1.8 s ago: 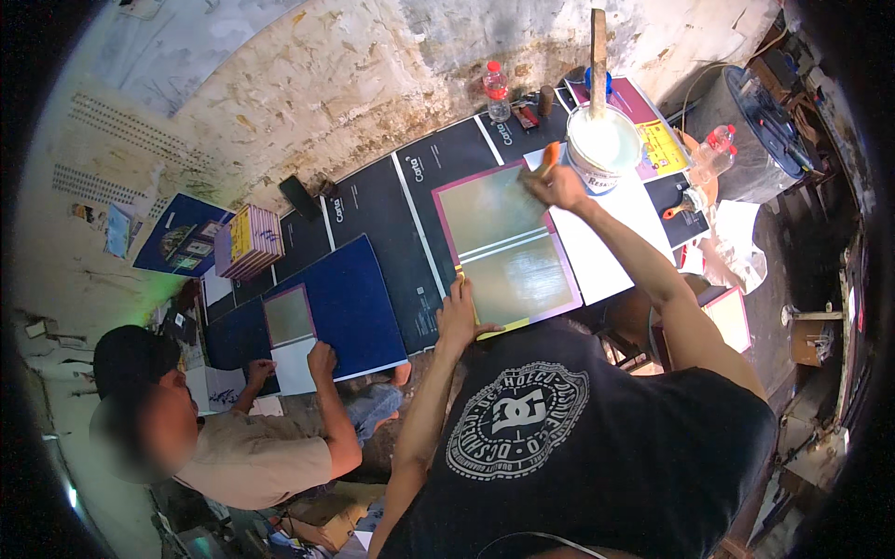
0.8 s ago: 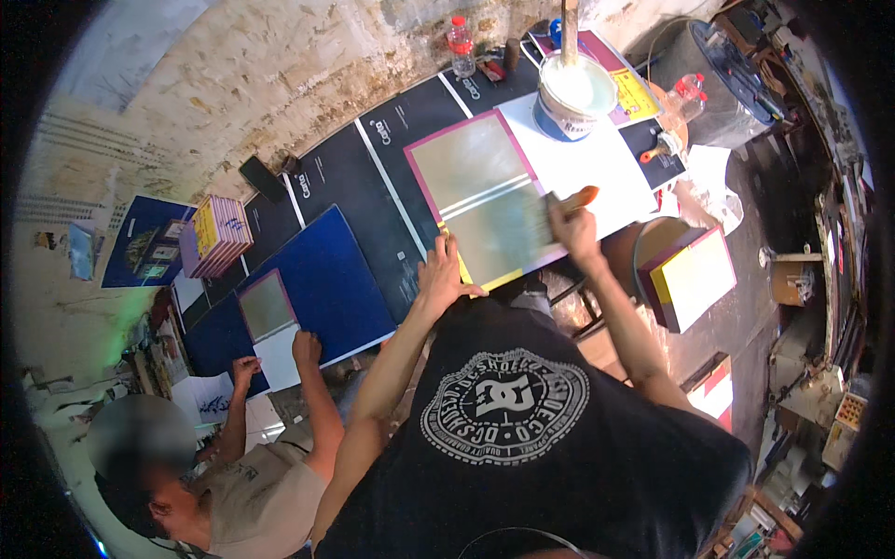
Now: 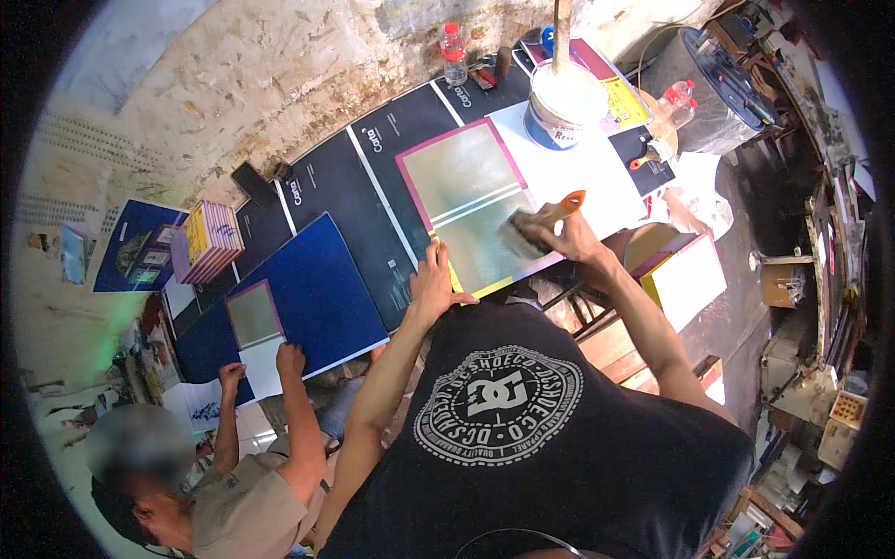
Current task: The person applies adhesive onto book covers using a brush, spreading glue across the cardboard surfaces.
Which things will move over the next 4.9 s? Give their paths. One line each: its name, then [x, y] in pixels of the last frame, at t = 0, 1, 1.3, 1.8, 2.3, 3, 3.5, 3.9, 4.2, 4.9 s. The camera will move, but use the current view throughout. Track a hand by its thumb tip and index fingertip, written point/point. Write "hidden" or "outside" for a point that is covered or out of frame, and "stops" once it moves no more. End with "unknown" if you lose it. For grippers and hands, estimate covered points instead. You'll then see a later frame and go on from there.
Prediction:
wide glue brush with orange handle: [541, 221] [555, 134] [494, 137] [439, 144] [400, 150] [462, 116] [501, 140] [540, 168] [532, 193] [645, 228]
left hand: [473, 301]/[441, 243] [469, 305]/[440, 247] [462, 302]/[438, 248] [465, 302]/[442, 250] [468, 303]/[444, 247] [470, 303]/[442, 248] [470, 303]/[440, 246] [470, 304]/[440, 246] [468, 302]/[441, 249] [461, 261]/[439, 237]
right hand: [541, 219]/[543, 214] [536, 140]/[542, 136] [490, 147]/[487, 134] [436, 153]/[437, 141] [396, 158]/[402, 148] [457, 122]/[459, 114] [498, 144]/[500, 135] [530, 172]/[533, 174] [536, 191]/[537, 188] [640, 219]/[645, 220]

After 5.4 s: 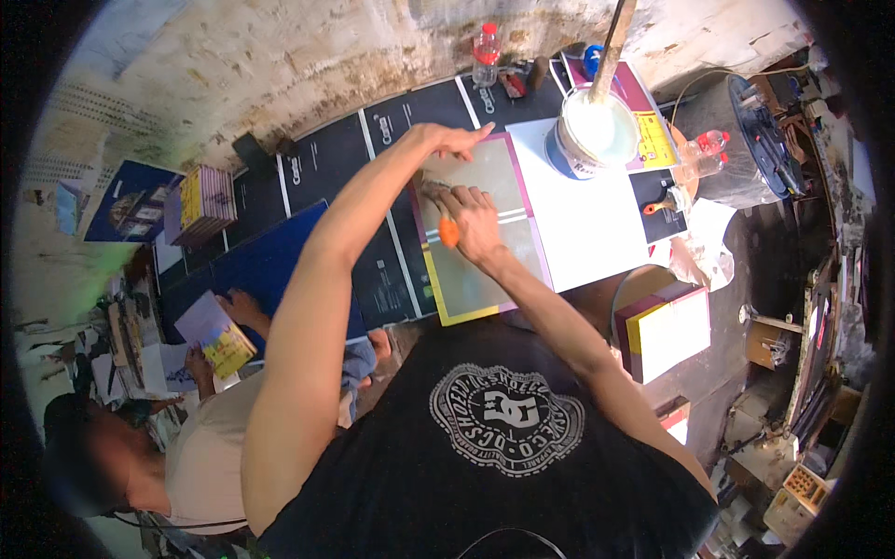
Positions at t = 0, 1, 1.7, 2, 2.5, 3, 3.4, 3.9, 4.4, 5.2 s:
wide glue brush with orange handle: [442, 207] [455, 260] [449, 263] [455, 314] [472, 348] [467, 287] [466, 362] [462, 282] [493, 276] [525, 304]
left hand: [492, 127]/[470, 153] [495, 138]/[478, 141] [496, 151]/[477, 145] [496, 151]/[478, 145] [491, 150]/[465, 142] [498, 146]/[476, 134] [490, 159]/[469, 146] [487, 161]/[466, 147] stops
right hand: [440, 223]/[426, 206] [447, 260]/[431, 237] [455, 276]/[447, 260] [455, 315]/[443, 295] [466, 349]/[449, 323] [472, 299]/[449, 280] [468, 357]/[451, 341] [468, 289]/[445, 272] [489, 285]/[475, 271] [525, 310]/[517, 297]

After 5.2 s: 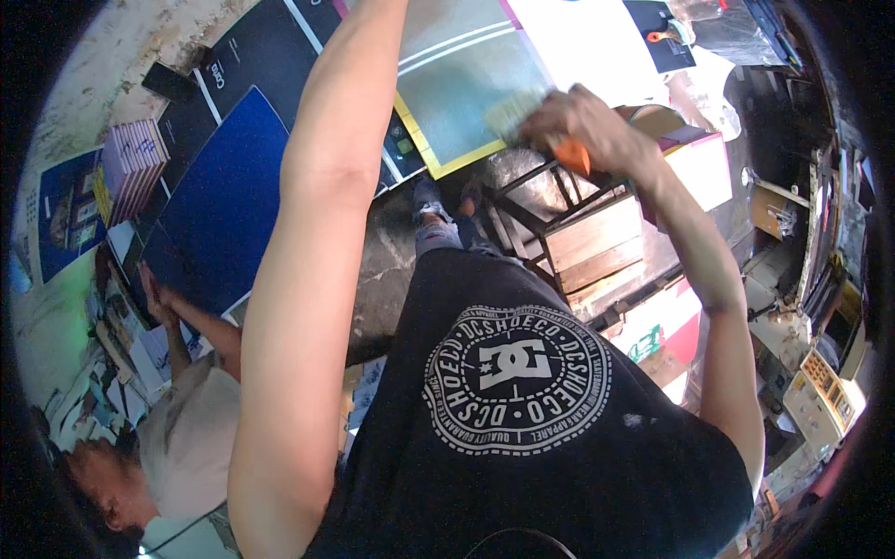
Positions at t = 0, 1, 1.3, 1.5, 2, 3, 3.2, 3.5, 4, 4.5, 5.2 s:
wide glue brush with orange handle: [540, 130] [571, 24] [582, 85] [691, 74] outside outside outside outside outside outside outside
open book cover with pink and yellow edges: [450, 50] [450, 50] [450, 50] [450, 50] [450, 50] [447, 53] [398, 76] [311, 129] [265, 182] [202, 258] [202, 258]
left hand: outside [442, 146]/[408, 107] [445, 145]/[410, 107] [447, 135]/[411, 104] [525, 128]/[495, 107] [386, 77]/[363, 85] [337, 101]/[327, 112] [261, 162]/[265, 162] [223, 189]/[209, 195] [337, 244]/[325, 246] [417, 139]/[377, 119]
right hand: [542, 137]/[527, 124] [550, 19]/[561, 28] [579, 78]/[590, 92] [683, 63]/[691, 69] outside outside outside [707, 3]/outside outside outside outside

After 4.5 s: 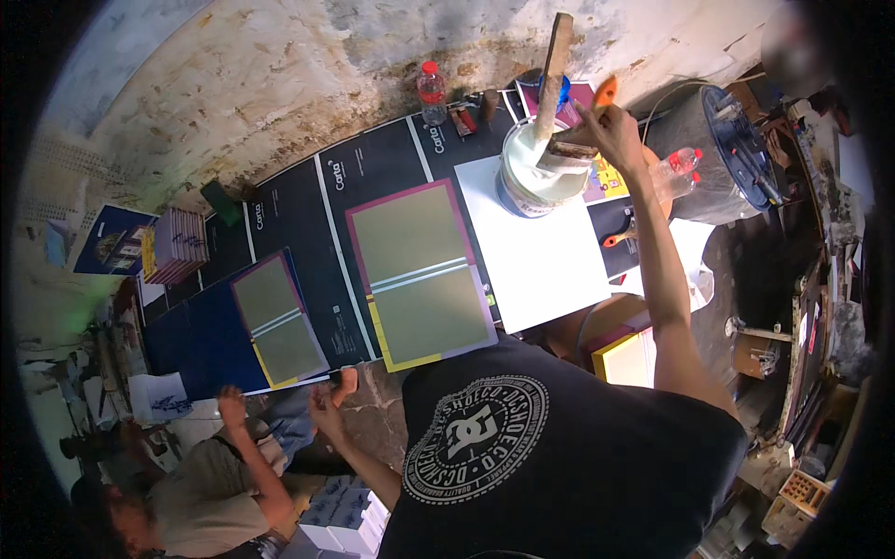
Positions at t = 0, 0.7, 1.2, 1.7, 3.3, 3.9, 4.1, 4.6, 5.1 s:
wide glue brush with orange handle: [580, 136] [479, 159] [502, 219] [488, 296] [434, 212] [443, 156] [390, 240] [420, 175] [414, 153]
left hand: [322, 387]/[313, 383] [384, 342]/[361, 320] [414, 365]/[390, 316] [416, 361]/[392, 315] [416, 364]/[386, 315] stops
right hand: [577, 108]/[592, 124] [474, 169]/[478, 139] [493, 212]/[506, 207] [473, 296]/[487, 299] [436, 225]/[424, 209] [430, 168]/[439, 156] [394, 245]/[409, 238] [403, 193]/[415, 190] [406, 170]/[419, 161]

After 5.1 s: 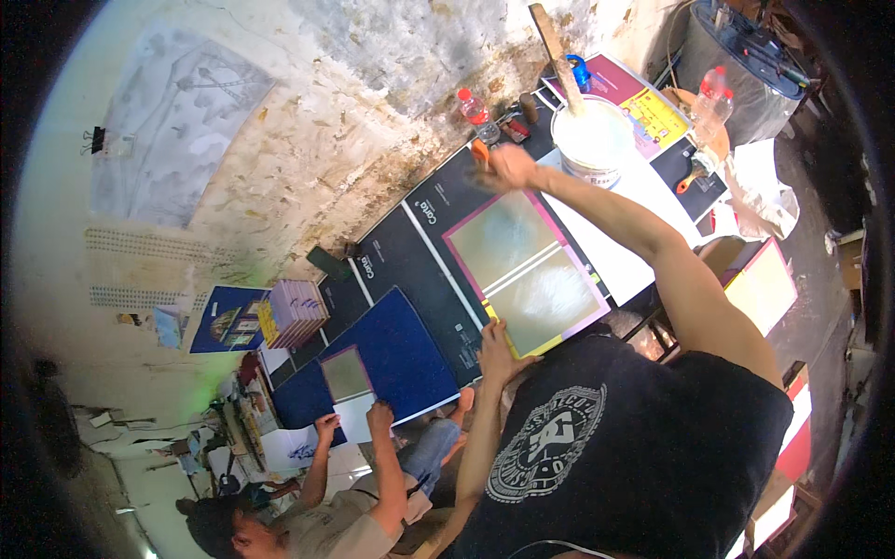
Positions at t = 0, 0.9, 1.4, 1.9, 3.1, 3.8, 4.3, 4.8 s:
wide glue brush with orange handle: [484, 166] [563, 215] [594, 228] [623, 273] [542, 292] [686, 235] [524, 227] [490, 216]
left hand: [538, 358]/[502, 318] [541, 356]/[505, 315] [544, 355]/[505, 314] [539, 358]/[503, 315] [534, 359]/[504, 317] [528, 336]/[497, 308] [583, 312]/[561, 303] [582, 305]/[561, 307]
right hand: [483, 182]/[491, 172] [541, 226]/[556, 227] [575, 232]/[587, 236] [609, 272]/[621, 277] [538, 301]/[544, 297] [673, 227]/[680, 229] [526, 226]/[523, 217] [492, 220]/[489, 210]

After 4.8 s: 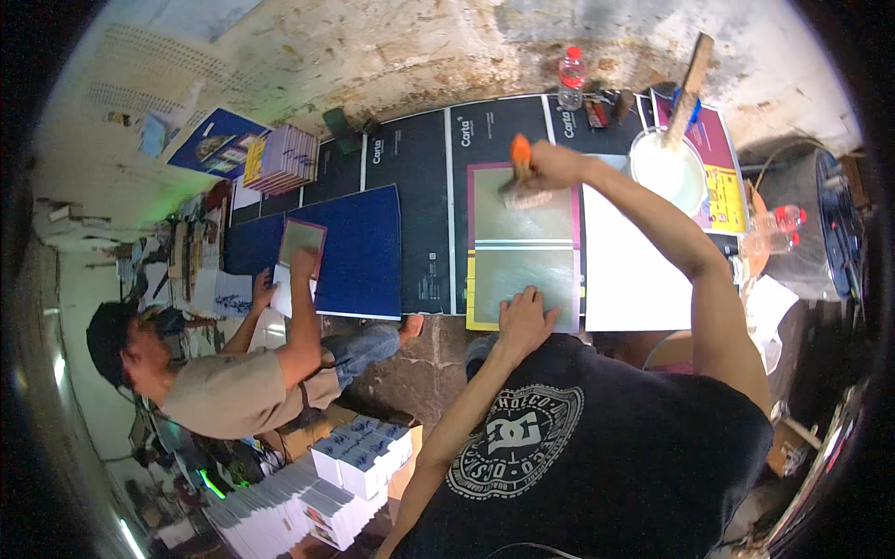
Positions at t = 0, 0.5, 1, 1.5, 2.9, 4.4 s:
wide glue brush with orange handle: [523, 176] [478, 169] [499, 163] [560, 127] [604, 233] [515, 241]
left hand: [556, 310]/[537, 298] [557, 309]/[538, 298] [552, 311]/[538, 300] [549, 311]/[537, 300] [507, 305]/[497, 269] [570, 159]/[547, 172]
right hand: [523, 181]/[526, 171] [481, 180]/[486, 170] [495, 168]/[505, 156] [550, 140]/[561, 132] [594, 228]/[603, 246] [521, 247]/[519, 228]

